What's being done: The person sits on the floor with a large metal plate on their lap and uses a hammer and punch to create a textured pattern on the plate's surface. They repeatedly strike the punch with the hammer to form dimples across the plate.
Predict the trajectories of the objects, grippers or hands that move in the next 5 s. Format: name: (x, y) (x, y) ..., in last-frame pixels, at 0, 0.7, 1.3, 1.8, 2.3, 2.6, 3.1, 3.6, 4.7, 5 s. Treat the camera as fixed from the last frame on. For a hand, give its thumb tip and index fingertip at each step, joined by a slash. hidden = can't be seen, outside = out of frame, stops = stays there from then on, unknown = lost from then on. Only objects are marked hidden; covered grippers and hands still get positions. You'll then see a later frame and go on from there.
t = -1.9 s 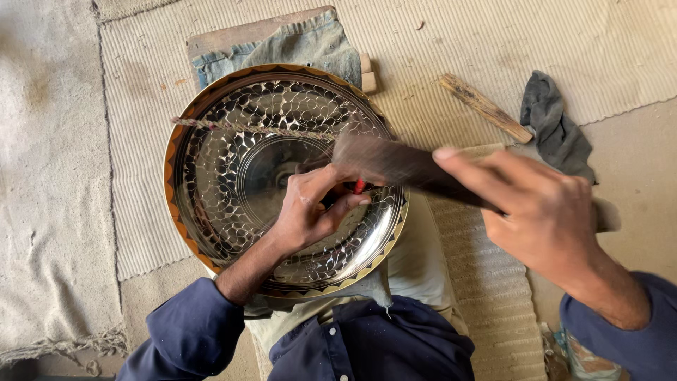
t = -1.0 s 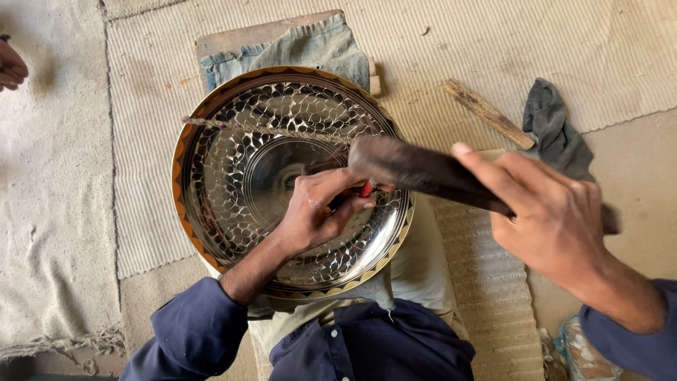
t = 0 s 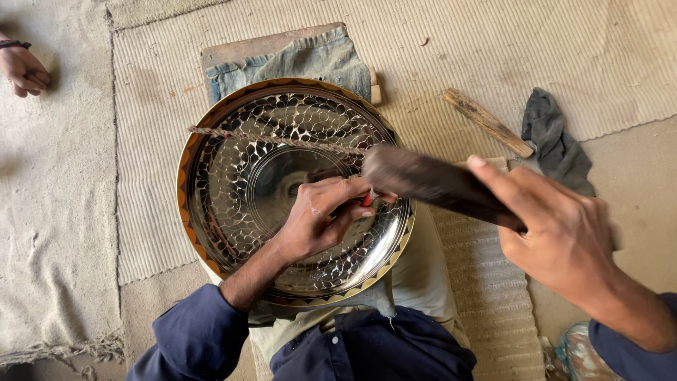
dark wooden mallet: (478, 196) (476, 185) (471, 180) (459, 167) (466, 154) (463, 170) (463, 155) (473, 146) (466, 173) (459, 176)
left hand: (368, 212)/(376, 180) (373, 204)/(367, 170) (375, 207)/(378, 182) (378, 206)/(379, 172) (377, 205)/(383, 170) (376, 207)/(383, 170) (377, 205)/(382, 168) (375, 208)/(382, 171) (377, 206)/(381, 175) (375, 208)/(378, 176)
right hand: (500, 208)/(482, 161) (508, 201)/(479, 153) (487, 181)/(448, 151) (482, 185)/(476, 132) (485, 188)/(490, 124) (484, 184)/(470, 135) (480, 197)/(481, 126) (483, 190)/(491, 118) (482, 185)/(468, 137) (490, 194)/(463, 145)

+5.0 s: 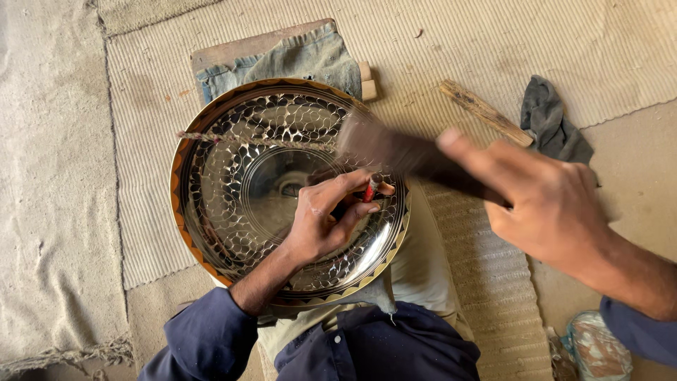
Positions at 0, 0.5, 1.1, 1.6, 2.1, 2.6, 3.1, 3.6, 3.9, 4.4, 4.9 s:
dark wooden mallet: (455, 171) (468, 163) (455, 172) (461, 162) (459, 179) (467, 153) (464, 184) (463, 171) (498, 137) (482, 151) (476, 178)
red-handled metal punch: (370, 190) (363, 186) (356, 181) (364, 186) (363, 188) (368, 186) (366, 191) (369, 187) stops
left hand: (372, 207)/(373, 174) (367, 201)/(365, 169) (363, 195)/(356, 169) (366, 201)/(367, 167) (368, 203)/(371, 173) (369, 202)/(373, 171) (369, 204)/(376, 178) (369, 202)/(375, 168) (372, 203)/(373, 169) (372, 203)/(374, 169) (371, 201)/(373, 181)
right hand: (487, 188)/(457, 139) (490, 176)/(478, 126) (472, 195)/(460, 141) (483, 183)/(478, 137) (479, 182)/(459, 146) (473, 197)/(486, 125) (495, 187)/(456, 156) (482, 193)/(487, 133) (484, 192)/(511, 117) (485, 181)/(500, 124) (508, 177)/(459, 149)

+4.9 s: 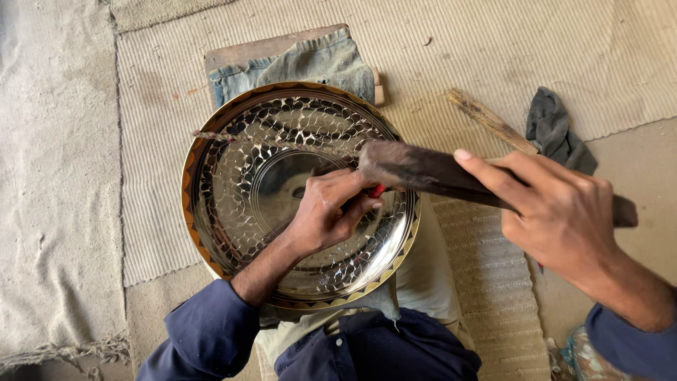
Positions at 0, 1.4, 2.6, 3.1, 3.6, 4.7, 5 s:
dark wooden mallet: (481, 183) (494, 213) (451, 203) (456, 186) (472, 210) (475, 164) (486, 152)
red-handled metal punch: (378, 192) (367, 188) (363, 229) (368, 229) stops
left hand: (377, 203)/(380, 183) (372, 204)/(376, 171) (374, 249)/(364, 207) (377, 251)/(370, 208) (379, 251)/(377, 213) stops
right hand: (512, 184)/(466, 154) (441, 240)/(469, 217) (452, 249)/(466, 186) (472, 217)/(450, 167) (484, 224)/(444, 164) (475, 218)/(472, 139) (474, 215)/(463, 165)

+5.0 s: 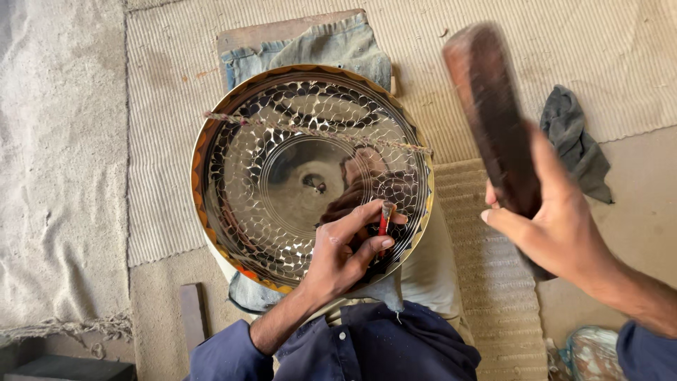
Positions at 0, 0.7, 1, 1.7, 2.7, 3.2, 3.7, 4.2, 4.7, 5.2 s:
dark wooden mallet: (505, 148) (475, 198) (486, 205) (535, 145) (493, 200) (475, 186) (491, 157) (503, 213) (529, 236) (566, 230)
red-handled metal punch: (384, 222) (385, 222) (384, 224) (382, 224) (382, 220) (383, 216) (385, 216) (357, 197) (393, 214) (399, 219)
left hand: (388, 242)/(387, 202) (389, 240)/(389, 201) (389, 241)/(390, 204) (387, 247)/(385, 206) (391, 234)/(386, 198) (392, 234)/(384, 191) (391, 238)/(386, 198) (368, 215)/(359, 179) (394, 237)/(401, 203) (398, 238)/(407, 204)
right hand: (488, 212)/(480, 161) (494, 223)/(473, 155) (496, 224)/(474, 158) (500, 211)/(510, 151) (496, 207)/(470, 154) (497, 211)/(464, 151) (495, 204)/(484, 132) (452, 243)/(474, 227) (476, 273)/(505, 260) (509, 272)/(550, 241)

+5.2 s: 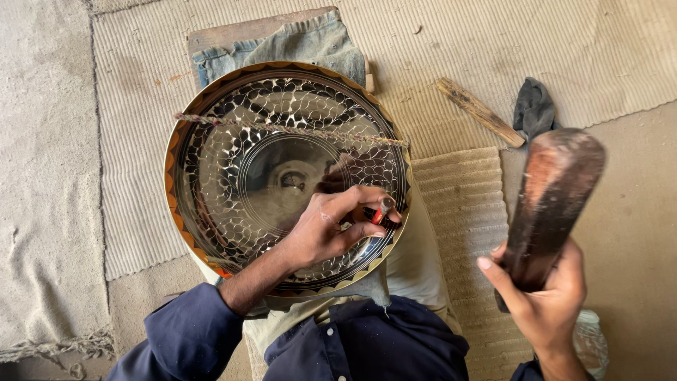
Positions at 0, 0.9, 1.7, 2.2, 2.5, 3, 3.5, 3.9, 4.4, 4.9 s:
dark wooden mallet: (543, 217) (480, 210) (496, 183) (489, 208) (493, 187) (482, 193) (491, 204) (488, 196) stops
left hand: (381, 233)/(388, 198) (382, 235)/(392, 198) (385, 232)/(392, 195) (385, 233)/(395, 203) (385, 231)/(393, 196) (383, 221)/(384, 183) (383, 226)/(389, 201) (383, 223)/(387, 184) stops
right hand: (491, 261)/(528, 228) (500, 236)/(507, 183) (499, 215)/(518, 155) (517, 219)/(477, 176) (504, 216)/(511, 155) (498, 211)/(501, 158) (522, 218)/(476, 171) (518, 215)/(486, 163) (511, 218)/(478, 167) (509, 211)/(479, 159)

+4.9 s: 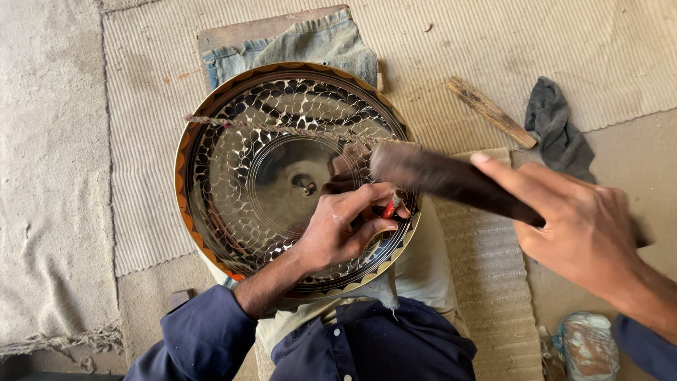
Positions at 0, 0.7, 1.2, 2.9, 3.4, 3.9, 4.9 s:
dark wooden mallet: (495, 195) (492, 185) (492, 187) (506, 253) (527, 245) (553, 164) (434, 161)
large patterned metal plate: (298, 180) (298, 180) (298, 180) (298, 180) (298, 180) (298, 180) (289, 199)
right hand: (519, 214)/(489, 161) (500, 217)/(506, 149) (501, 217)/(508, 150) (431, 250)/(458, 222) (446, 246)/(474, 223) (468, 212)/(491, 186) (420, 222)/(437, 213)

